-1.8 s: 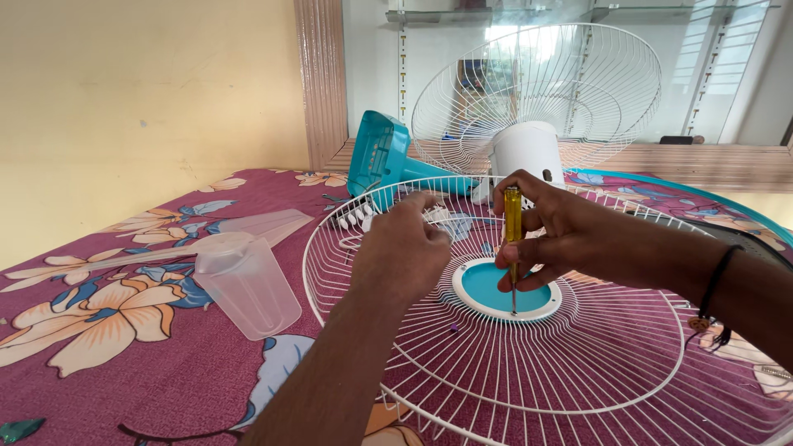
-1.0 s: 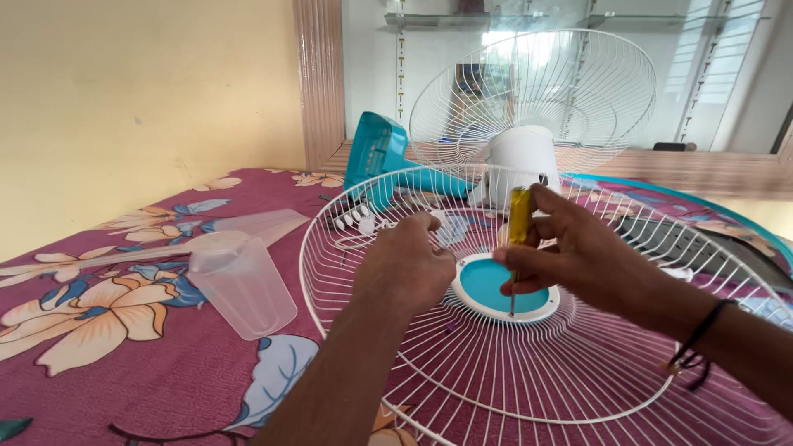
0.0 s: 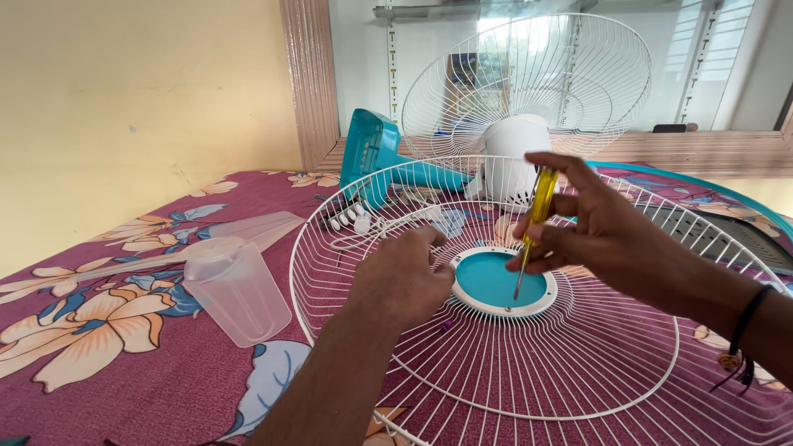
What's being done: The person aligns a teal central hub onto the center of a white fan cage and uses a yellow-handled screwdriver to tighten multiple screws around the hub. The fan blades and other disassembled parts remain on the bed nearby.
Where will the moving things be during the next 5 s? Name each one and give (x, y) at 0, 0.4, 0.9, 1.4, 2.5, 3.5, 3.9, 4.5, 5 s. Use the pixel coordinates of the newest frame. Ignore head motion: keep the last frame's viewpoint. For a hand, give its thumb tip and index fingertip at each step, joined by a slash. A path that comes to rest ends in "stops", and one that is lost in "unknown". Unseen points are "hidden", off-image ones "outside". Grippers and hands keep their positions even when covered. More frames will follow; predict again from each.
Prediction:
yellow-handled screwdriver: (537, 221) (528, 233) (526, 233) (522, 233) (526, 236) (561, 219) (561, 221) (558, 225) (530, 155)
left hand: (450, 272)/(433, 241) (450, 271)/(437, 242) (451, 271)/(437, 244) (453, 269)/(438, 240) (459, 280)/(434, 246) (462, 305)/(438, 285) (453, 321)/(439, 286) (487, 332)/(428, 257) (491, 325)/(443, 287)
right hand: (536, 227)/(531, 164) (530, 235)/(524, 178) (516, 242)/(516, 187) (507, 241)/(506, 199) (499, 248)/(524, 207) (542, 224)/(566, 175) (546, 221)/(567, 180) (548, 221)/(560, 182) (519, 153)/(530, 117)

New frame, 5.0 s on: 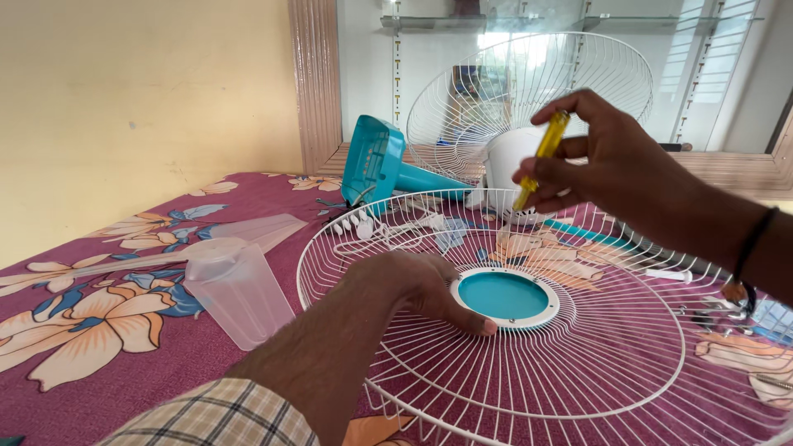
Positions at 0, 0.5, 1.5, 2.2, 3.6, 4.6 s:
yellow-handled screwdriver: (538, 165) (491, 215) (496, 217) (486, 217) (506, 213) (498, 216)
left hand: (493, 333)/(444, 293) (492, 333)/(438, 278) (488, 328)/(439, 272) stops
right hand: (527, 163)/(538, 128) (485, 209)/(492, 184) (487, 212)/(499, 182) (475, 216)/(486, 187) (510, 212)/(512, 191) (494, 216)/(497, 180)

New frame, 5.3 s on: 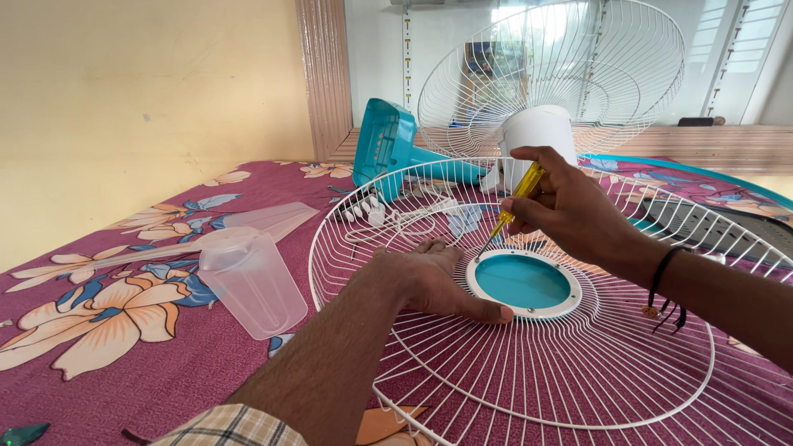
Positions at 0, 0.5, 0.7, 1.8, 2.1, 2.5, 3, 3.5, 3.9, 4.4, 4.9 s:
yellow-handled screwdriver: (515, 203) (506, 204) (500, 204) (516, 199) (512, 199) (505, 204) (493, 209) (518, 209) (526, 190) (513, 200) (508, 206)
left hand: (507, 317)/(455, 259) (509, 319)/(453, 263) (510, 318)/(456, 268) (511, 319)/(449, 275) (509, 320)/(456, 271) (510, 322)/(457, 271) (510, 321)/(453, 275) (509, 318)/(452, 269) (510, 318)/(455, 263) (509, 321)/(453, 271) (509, 321)/(452, 273)
right hand: (504, 202)/(515, 161) (496, 193)/(491, 163) (487, 198)/(484, 169) (512, 191)/(514, 158) (513, 189)/(510, 156) (502, 200)/(497, 166) (471, 213)/(499, 177) (504, 195)/(523, 195) (527, 183)/(553, 164) (506, 199)/(512, 160) (512, 200)/(504, 160)

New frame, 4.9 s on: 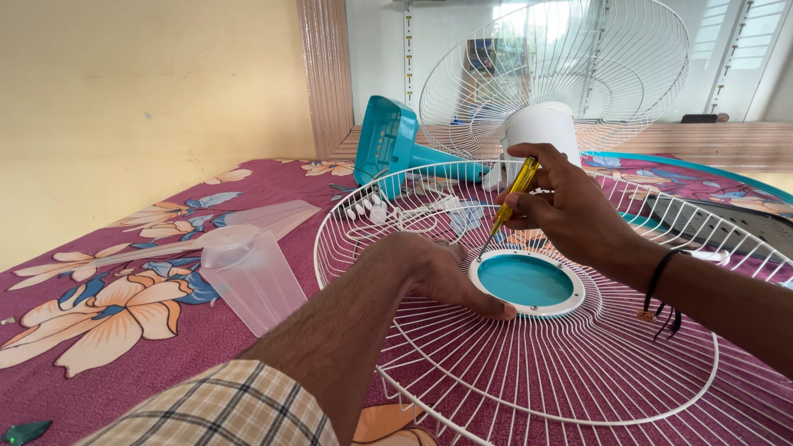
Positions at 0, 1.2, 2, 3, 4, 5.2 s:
yellow-handled screwdriver: (511, 201) (512, 193) (485, 201) (491, 203) (514, 201) (508, 199)
right hand: (514, 195)/(506, 155) (510, 189)/(509, 145) (486, 198)/(465, 152) (470, 202)/(494, 167) (511, 194)/(510, 166) (504, 194)/(497, 168)

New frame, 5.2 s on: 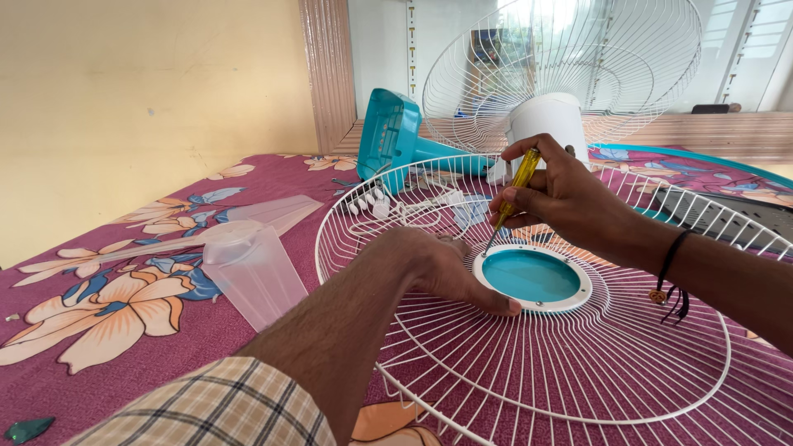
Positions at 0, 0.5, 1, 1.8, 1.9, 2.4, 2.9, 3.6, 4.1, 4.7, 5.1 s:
yellow-handled screwdriver: (514, 193) (513, 192) (513, 192) (485, 191) (485, 193) (503, 195) (532, 170) (511, 190) (511, 191) (496, 192) (492, 191)
right hand: (510, 188)/(503, 162) (509, 188)/(502, 160) (506, 188)/(501, 160) (473, 192)/(477, 170) (472, 194)/(479, 163) (475, 193)/(512, 169) (519, 164)/(538, 152) (501, 190)/(508, 146) (497, 196)/(509, 163) (480, 197)/(490, 162) (473, 198)/(487, 161)

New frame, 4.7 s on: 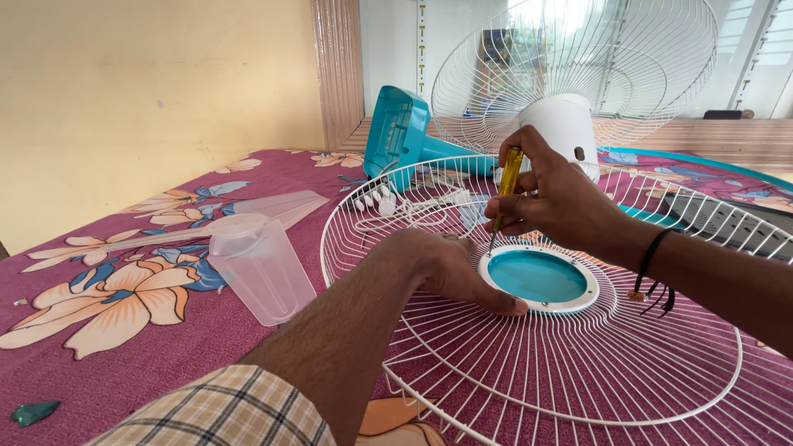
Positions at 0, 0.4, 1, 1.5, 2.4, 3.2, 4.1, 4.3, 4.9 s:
yellow-handled screwdriver: (506, 192) (501, 191) (508, 193) (524, 192) (631, 169) (668, 198) (647, 126) (618, 161) (621, 193)
left hand: (524, 312)/(465, 259) (525, 310)/(467, 263) (523, 312)/(461, 265) (525, 312)/(466, 253) (522, 311)/(482, 249) (599, 245)/(540, 198) (588, 314)/(516, 248) (595, 321)/(520, 251) (534, 239)/(517, 236)
right hand: (489, 197)/(500, 162) (482, 198)/(497, 161) (486, 201)/(509, 159) (494, 193)/(538, 153) (620, 159)/(648, 142) (669, 184)/(682, 162) (640, 124)/(662, 77) (611, 157)/(623, 116) (621, 191)/(631, 157)

